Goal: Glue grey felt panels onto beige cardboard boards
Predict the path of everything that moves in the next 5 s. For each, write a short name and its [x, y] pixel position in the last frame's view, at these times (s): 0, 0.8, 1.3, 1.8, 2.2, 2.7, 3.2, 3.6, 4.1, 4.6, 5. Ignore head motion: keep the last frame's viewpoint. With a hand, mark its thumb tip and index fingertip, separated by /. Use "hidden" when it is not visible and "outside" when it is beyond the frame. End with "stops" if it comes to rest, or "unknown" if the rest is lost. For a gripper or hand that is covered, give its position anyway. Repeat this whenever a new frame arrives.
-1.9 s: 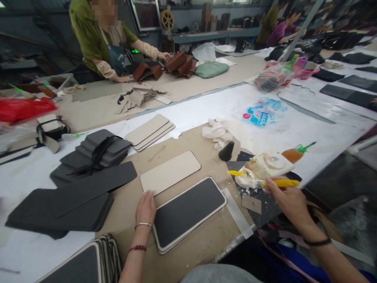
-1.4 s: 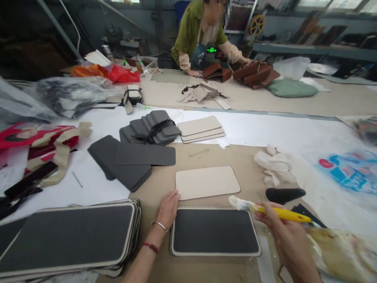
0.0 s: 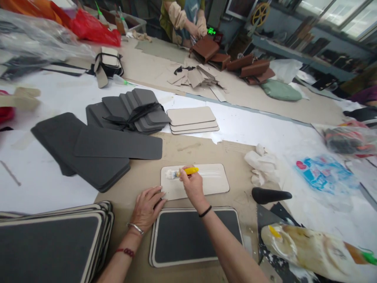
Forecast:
yellow-handled glue brush: [183, 172] [181, 190] [243, 187] [208, 193] [184, 189] [178, 176] [179, 195] [239, 190] [228, 176] [209, 177] [157, 158]
right hand: [185, 168]/[184, 170] [184, 186]/[183, 189] [241, 182]/[240, 184] [206, 193]/[204, 190] [179, 188]/[179, 189] [179, 172]/[180, 174] [181, 191]/[180, 192] [236, 188]/[236, 189] [225, 175]/[224, 176] [206, 179]/[208, 175] [154, 156]/[154, 158]

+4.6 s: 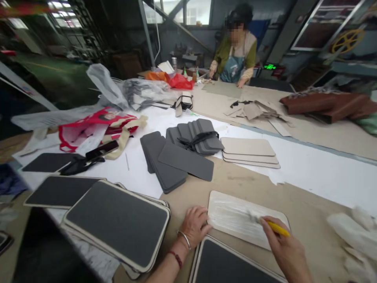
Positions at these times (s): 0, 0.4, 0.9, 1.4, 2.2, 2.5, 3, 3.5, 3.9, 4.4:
yellow-handled glue brush: [268, 223] [213, 181] [211, 172] [252, 225] [309, 251] [293, 228] [290, 225] stops
grey felt panel: [186, 160] [186, 161] [187, 159] [211, 209] [244, 227] [246, 223] [246, 222] [245, 221] stops
right hand: [264, 223]/[265, 220] [212, 178]/[211, 180] [207, 169]/[204, 171] [255, 231]/[252, 234] [301, 250]/[300, 251] [289, 229]/[290, 232] [285, 226]/[288, 231] [284, 225]/[288, 230] [284, 224]/[287, 229] [284, 225]/[291, 230]

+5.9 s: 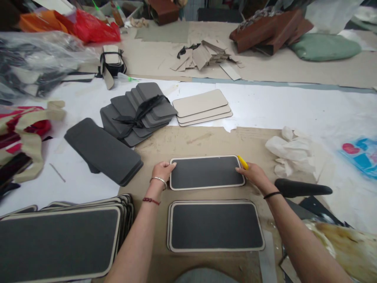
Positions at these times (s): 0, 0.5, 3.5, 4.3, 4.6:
yellow-handled glue brush: [244, 164] [244, 164] [235, 196] [244, 187] [221, 180]
grey felt panel: [207, 172] [206, 172] [209, 216] stops
beige cardboard board: [207, 172] [207, 172] [209, 216] stops
stack of grey felt panels: [104, 151] [104, 151] [115, 146] [159, 154] [157, 145]
left hand: [175, 164]/[171, 170] [176, 163]/[172, 170] [108, 138]/[103, 142] [176, 159]/[174, 166] [208, 191]/[207, 178]
right hand: [237, 169]/[242, 173] [237, 169]/[241, 173] [229, 194]/[227, 197] [235, 183]/[235, 188] [213, 177]/[211, 180]

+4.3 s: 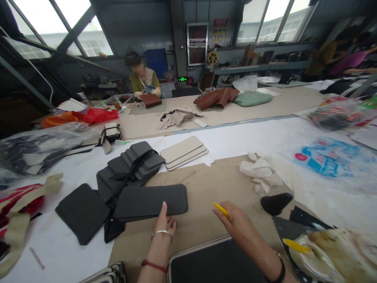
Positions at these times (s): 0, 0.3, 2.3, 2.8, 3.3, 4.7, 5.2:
yellow-handled glue brush: [224, 211] [206, 211] hidden hidden [137, 215] [171, 205] [183, 210]
stack of grey felt panels: [151, 201] [150, 192] stops
stack of beige cardboard boards: [184, 153] [184, 153] [181, 151] [201, 163] [189, 198] [197, 206] [198, 205]
left hand: [167, 202]/[167, 211] [195, 224]/[194, 212] unknown
right hand: [216, 209]/[219, 215] [200, 210]/[199, 213] [195, 150]/[188, 151] [213, 165]/[208, 162] [202, 201]/[190, 200] [229, 194]/[231, 197] unknown

